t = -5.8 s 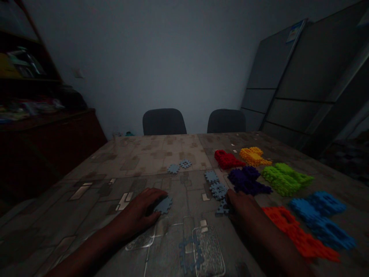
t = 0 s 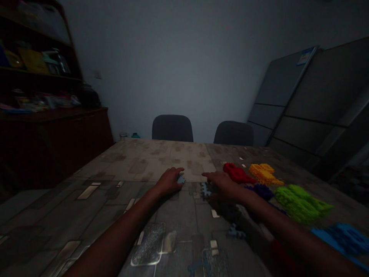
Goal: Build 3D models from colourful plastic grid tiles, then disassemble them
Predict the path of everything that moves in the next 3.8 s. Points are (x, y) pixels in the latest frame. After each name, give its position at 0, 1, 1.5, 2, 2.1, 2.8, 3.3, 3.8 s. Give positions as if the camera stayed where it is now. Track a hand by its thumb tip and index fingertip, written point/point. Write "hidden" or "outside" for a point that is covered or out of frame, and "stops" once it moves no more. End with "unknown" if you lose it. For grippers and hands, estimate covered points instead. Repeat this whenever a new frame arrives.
grey open frame tile: (199, 269) (199, 269) (199, 269) (199, 269) (199, 269) (223, 270) (240, 270) (241, 264)
grey solid square tile: (181, 179) (216, 183) (221, 191) stops
left hand: (183, 182)/(183, 171) (214, 191)/(221, 173) (213, 187)/(220, 183) (212, 191)/(218, 183) (207, 190)/(214, 182) (193, 195)/(200, 196) stops

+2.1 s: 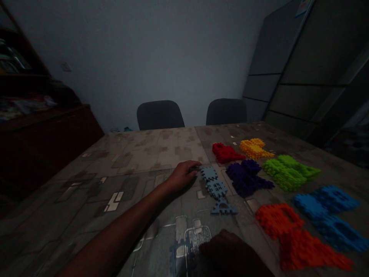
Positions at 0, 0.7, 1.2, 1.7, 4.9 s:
grey open frame tile: (182, 255) (203, 250) (219, 246) (222, 238) (226, 224)
left hand: (193, 173)/(201, 165) (178, 180)/(186, 180) (178, 180)/(186, 180) (177, 181)/(186, 181) (189, 202)/(196, 197)
right hand: (200, 272)/(196, 261) (183, 259)/(180, 243) (227, 249)/(214, 228) (243, 248)/(221, 228) unknown

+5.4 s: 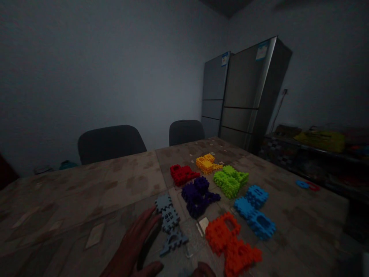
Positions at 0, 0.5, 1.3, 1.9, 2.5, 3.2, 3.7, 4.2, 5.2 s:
grey open frame tile: (213, 243) (252, 223) (289, 197) (289, 197) (289, 197) (289, 197) (289, 197) (289, 197) hidden
bunch of orange tiles: (232, 243) (232, 243) (222, 241) (182, 237) (196, 243) (124, 220) (78, 256) (78, 256) outside
bunch of blue tiles: (254, 210) (254, 210) (244, 206) (240, 213) (231, 210) (197, 233) (193, 235) (156, 235) (149, 239)
bunch of lime green tiles: (230, 181) (230, 181) (230, 181) (230, 181) (224, 178) (185, 223) stops
bunch of purple tiles: (198, 196) (198, 196) (198, 196) (198, 196) (198, 196) (163, 184) stops
bunch of yellow tiles: (208, 163) (208, 163) (208, 163) (208, 163) (208, 163) (208, 163) (208, 163) (208, 163) (196, 165)
bunch of grey tiles: (170, 218) (172, 227) (177, 216) (159, 203) (102, 211) (102, 211) (102, 211) (102, 211) hidden
left hand: (157, 253)/(158, 217) (161, 242)/(168, 216) (197, 269)/(196, 229) (165, 224)/(172, 218) (189, 271)/(190, 232) (125, 212)/(128, 202) outside/(135, 264) outside/(170, 261) (103, 219)/(108, 210)

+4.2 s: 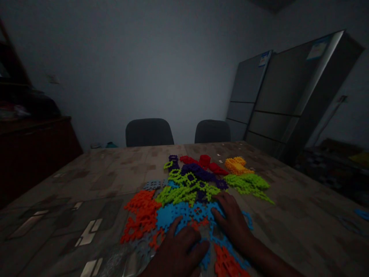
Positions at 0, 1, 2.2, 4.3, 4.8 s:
bunch of orange tiles: (140, 215) (127, 235) (126, 219) hidden hidden
bunch of purple tiles: (201, 174) (201, 174) (178, 175) (174, 164) (174, 164)
bunch of yellow tiles: (238, 165) (225, 165) (189, 199) (183, 197) (183, 197)
bunch of red tiles: (204, 164) (204, 164) (194, 161) stops
blue ring tile: (363, 214) hidden hidden outside hidden
left hand: (201, 258)/(209, 245) (151, 193)/(152, 187) (165, 166)/(163, 162) unknown
right hand: (214, 207)/(210, 198) (219, 169)/(219, 164) (190, 162)/(192, 159) (326, 205)/(328, 202) unknown

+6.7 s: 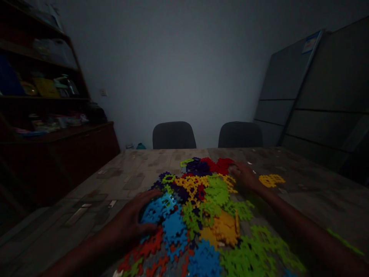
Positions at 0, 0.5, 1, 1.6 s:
bunch of orange tiles: (144, 250) (132, 223) hidden hidden
bunch of blue tiles: (170, 223) (157, 223) (157, 223) hidden
bunch of purple tiles: (198, 167) (198, 167) (188, 170) (170, 250)
bunch of red tiles: (219, 165) (219, 165) (204, 178) (209, 225)
left hand: (156, 224)/(161, 195) (177, 165)/(174, 159) (198, 164)/(197, 159) (158, 267)/(177, 224)

